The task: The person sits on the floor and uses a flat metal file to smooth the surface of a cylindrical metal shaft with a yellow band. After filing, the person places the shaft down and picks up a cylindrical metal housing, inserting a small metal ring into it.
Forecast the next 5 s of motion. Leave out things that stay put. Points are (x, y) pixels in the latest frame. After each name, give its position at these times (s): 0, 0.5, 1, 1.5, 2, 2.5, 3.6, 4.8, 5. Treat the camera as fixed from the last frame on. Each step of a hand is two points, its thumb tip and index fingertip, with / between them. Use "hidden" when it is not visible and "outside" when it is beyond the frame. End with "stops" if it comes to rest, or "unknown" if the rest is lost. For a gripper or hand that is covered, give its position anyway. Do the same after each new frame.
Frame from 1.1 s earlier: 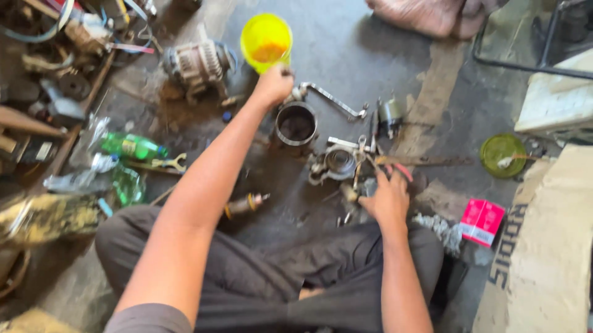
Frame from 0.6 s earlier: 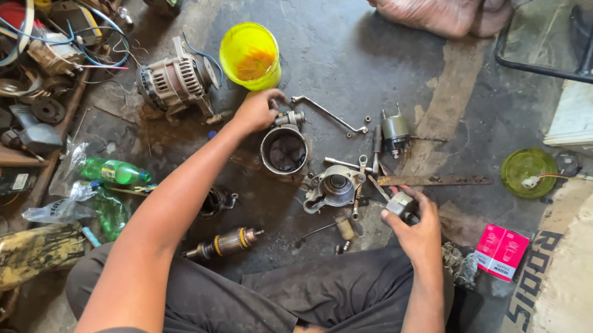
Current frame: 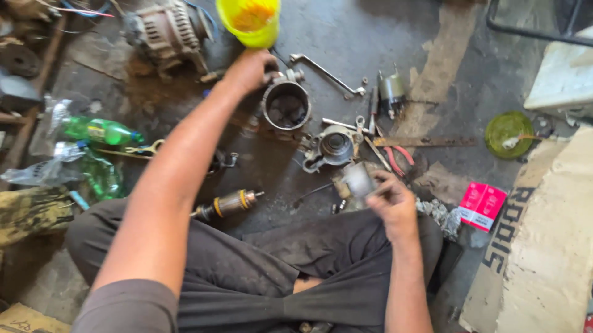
silver cup-shaped metal end housing: (359, 181) (289, 181) (284, 223) (284, 223) (287, 202) (231, 198) (260, 210) (260, 207) (264, 205)
small copper bushing ring: hidden hidden (291, 187) (322, 195) hidden hidden (320, 190) (302, 184) (299, 183)
dark open cylindrical motor casing: (285, 108) (285, 108) (285, 108) (285, 108) (285, 108) (309, 150) (285, 210) (283, 211) hidden
left hand: (281, 75)/(281, 65) (282, 70)/(285, 62) (278, 187)/(290, 186) (304, 199)/(313, 198) (300, 191)/(307, 165) (295, 176)/(256, 132) (308, 212)/(299, 156) (314, 214)/(301, 157) (313, 212)/(300, 155)
right hand: (367, 199)/(375, 195) (300, 199)/(312, 189) (297, 200)/(302, 181) (322, 202)/(320, 188) (308, 126)/(340, 78) (316, 149)/(328, 114) (318, 193)/(323, 178) (312, 182)/(315, 169) (299, 192)/(301, 175)

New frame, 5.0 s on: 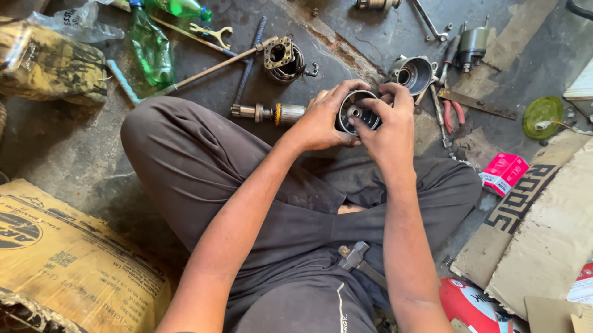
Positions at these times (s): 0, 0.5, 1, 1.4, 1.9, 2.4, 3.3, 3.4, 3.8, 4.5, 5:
small steel hammer: (362, 264) (362, 264) (362, 264) (362, 264) (362, 264) (362, 264) (425, 154) (404, 127) (388, 120) (377, 118) (380, 117)
right hand: (354, 122)/(364, 104) (361, 117)/(364, 106) (366, 110)/(372, 104) (362, 113)/(370, 107) (366, 115)/(375, 106) (435, 176)/(434, 175) (422, 168)/(431, 150) (398, 136)/(411, 120) (386, 130)/(403, 111) (376, 128)/(389, 109) (379, 128)/(395, 111)

